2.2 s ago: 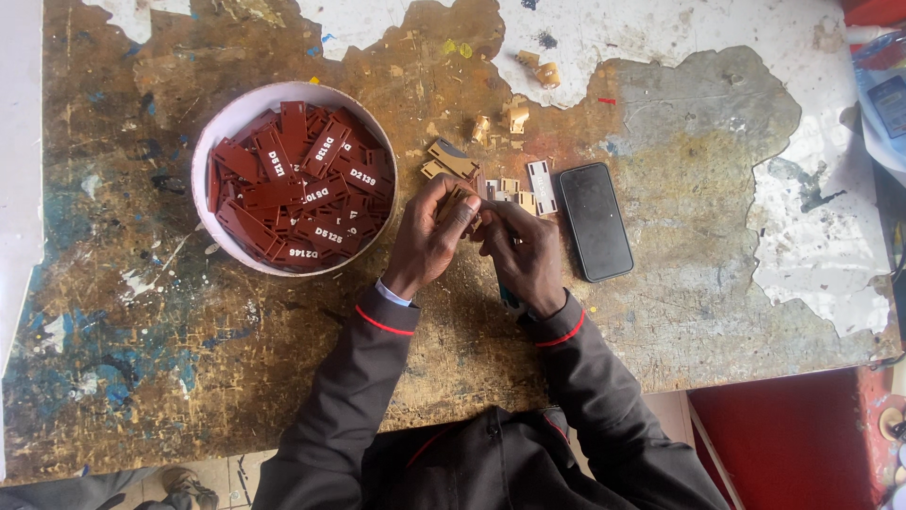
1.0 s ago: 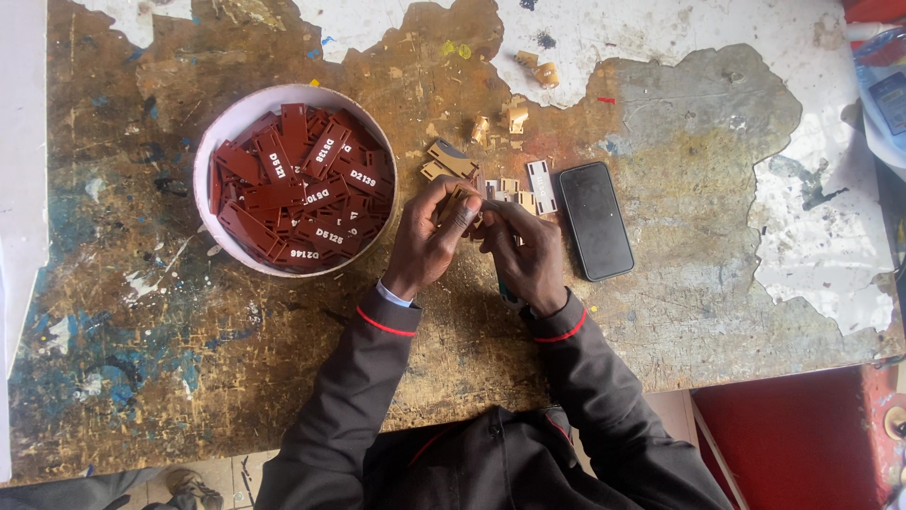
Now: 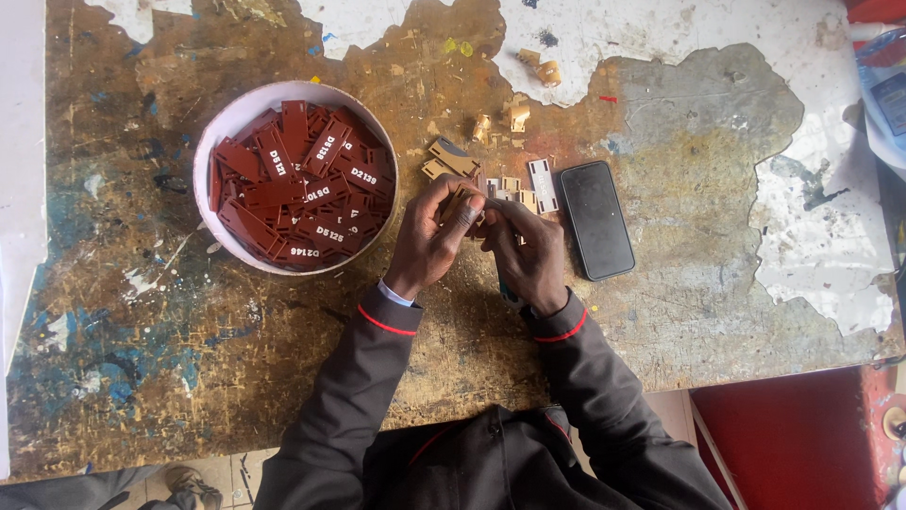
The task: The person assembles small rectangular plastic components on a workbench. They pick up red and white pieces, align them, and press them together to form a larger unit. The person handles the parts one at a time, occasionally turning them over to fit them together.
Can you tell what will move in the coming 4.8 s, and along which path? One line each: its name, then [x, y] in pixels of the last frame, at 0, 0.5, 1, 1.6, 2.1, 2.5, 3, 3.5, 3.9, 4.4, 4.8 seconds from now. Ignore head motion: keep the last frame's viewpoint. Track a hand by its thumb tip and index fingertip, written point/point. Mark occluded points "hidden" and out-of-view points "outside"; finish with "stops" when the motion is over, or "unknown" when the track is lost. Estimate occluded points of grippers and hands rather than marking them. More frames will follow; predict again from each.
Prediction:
dark red slotted plastic tag: [459, 207] [460, 208] [462, 209] [462, 208] [461, 208] [461, 210] [462, 210] [464, 207] [465, 204] [475, 208] [483, 199]
left hand: [486, 200]/[490, 200] [483, 200]/[486, 200] [479, 203]/[483, 204] [479, 199]/[484, 201] [482, 199]/[485, 200] [481, 201]/[484, 201] [481, 201]/[485, 201] [473, 195]/[486, 185] [464, 191]/[490, 173] [479, 200]/[495, 189] [480, 200]/[504, 190]
right hand: [490, 213]/[478, 207] [491, 213]/[478, 208] [488, 216]/[477, 216] [487, 215]/[477, 217] [488, 214]/[476, 216] [488, 215]/[477, 216] [487, 216]/[476, 215] [491, 216]/[480, 208] [488, 216]/[477, 210] [494, 209]/[484, 209] [497, 205]/[493, 218]

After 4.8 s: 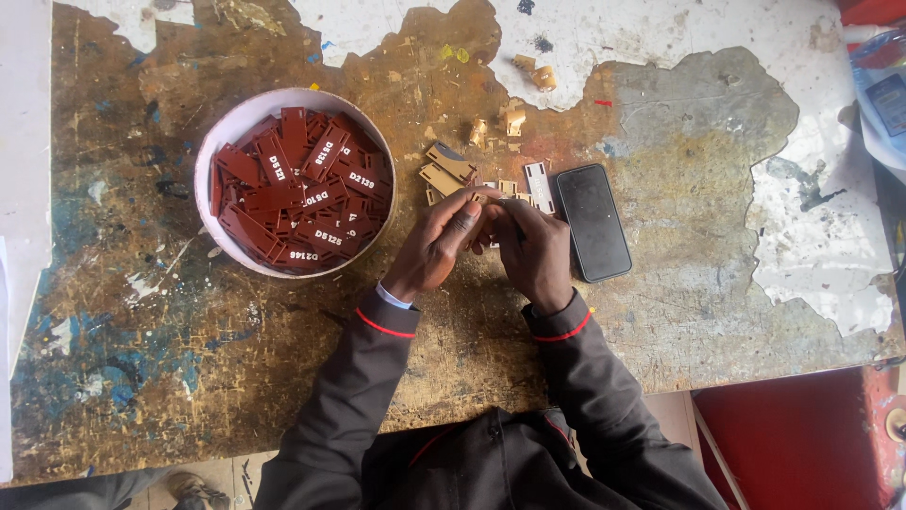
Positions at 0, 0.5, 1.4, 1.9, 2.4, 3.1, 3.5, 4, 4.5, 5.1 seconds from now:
teal utility knife: hidden hidden hidden hidden hidden [512, 270] [523, 259] [532, 241] [529, 256] [526, 251]
dark red slotted plastic tag: [478, 203] [480, 204] [468, 205] [460, 200] [450, 204] [426, 196] [431, 198] [436, 200] [439, 212] hidden
tan backing paper strip: hidden hidden [458, 221] [456, 224] [457, 227] [490, 222] [508, 183] [509, 185] [495, 180] [484, 153]
left hand: [475, 203]/[500, 194] [477, 198]/[502, 198] [458, 195]/[488, 210] [451, 184]/[485, 203] [438, 172]/[474, 196] [405, 164]/[446, 178] [420, 167]/[457, 182] [426, 169]/[461, 180] [439, 172]/[456, 180] [487, 208]/[493, 189]
right hand: [492, 208]/[489, 221] [494, 209]/[509, 235] [478, 221]/[490, 240] [478, 227]/[485, 244] [477, 229]/[480, 240] [508, 212]/[498, 237] [523, 176]/[514, 201] [538, 174]/[551, 141] [526, 185]/[536, 148] [552, 182]/[575, 140]

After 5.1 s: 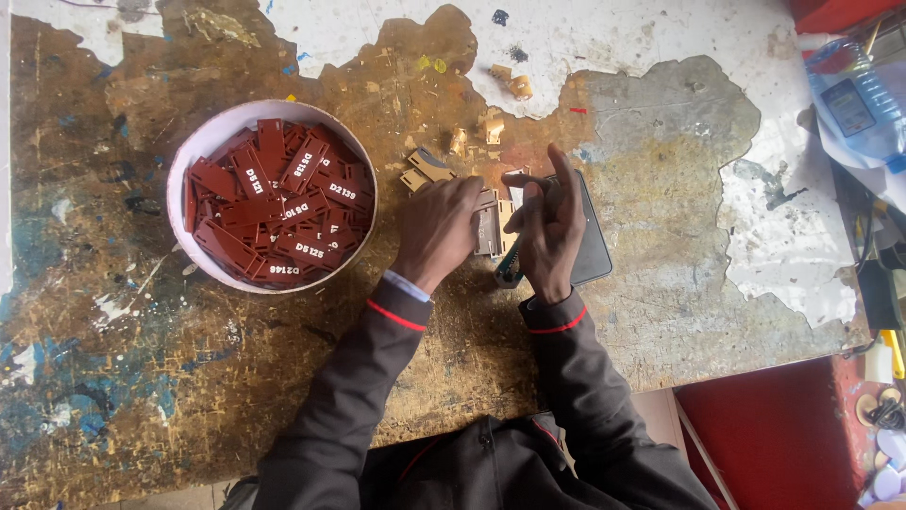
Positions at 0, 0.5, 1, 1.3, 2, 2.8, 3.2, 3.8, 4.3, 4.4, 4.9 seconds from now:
teal utility knife: [511, 258] [514, 259] [503, 264] [496, 268] [489, 278] stops
dark red slotted plastic tag: hidden hidden [435, 194] [443, 206] [441, 211] stops
tan backing paper strip: [466, 161] [456, 136] [440, 125] stops
left hand: [470, 216]/[475, 197] [476, 144]/[447, 104] [450, 193]/[445, 175] [464, 204]/[461, 179] [458, 206]/[462, 209] stops
right hand: [534, 189]/[555, 147] [530, 200]/[549, 159] [491, 205]/[472, 195] [497, 205]/[480, 204] [473, 220]/[457, 227] [472, 221]/[455, 229] [473, 223]/[457, 229] [469, 224]/[451, 224] stops

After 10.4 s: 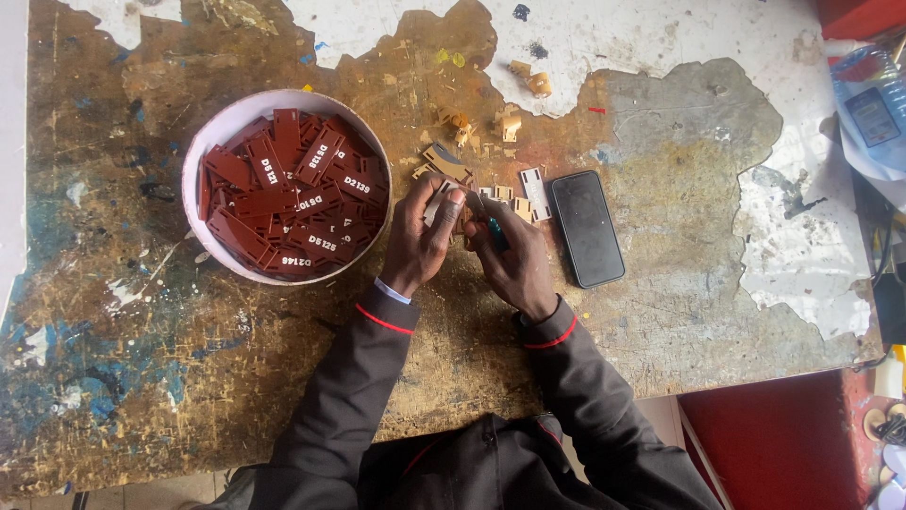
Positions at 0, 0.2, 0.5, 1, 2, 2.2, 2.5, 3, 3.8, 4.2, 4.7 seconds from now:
teal utility knife: [494, 229] [495, 229] [494, 230] [498, 237] [516, 230] [509, 237] [512, 240] [515, 245] [524, 246] [535, 246] [534, 239]
dark red slotted plastic tag: [442, 203] [443, 202] [445, 202] [453, 192] [477, 227] [474, 231] [475, 232] [467, 225] [461, 210] [456, 206] [446, 201]
left hand: [457, 191]/[464, 194] [457, 189]/[466, 192] [455, 193]/[459, 180] [455, 200]/[459, 175] [475, 200]/[505, 201] [472, 198]/[502, 203] [474, 198]/[498, 211] [467, 193]/[495, 205] [453, 183]/[481, 187] [445, 180]/[476, 181] [430, 176]/[464, 178]
right hand: [466, 226]/[464, 201] [466, 228]/[465, 200] [469, 229]/[467, 213] [475, 236]/[468, 220] [483, 217]/[488, 212] [478, 221]/[482, 222] [483, 221]/[483, 224] [485, 223]/[487, 229] [488, 223]/[491, 230] [498, 221]/[502, 229] [514, 208]/[515, 210]

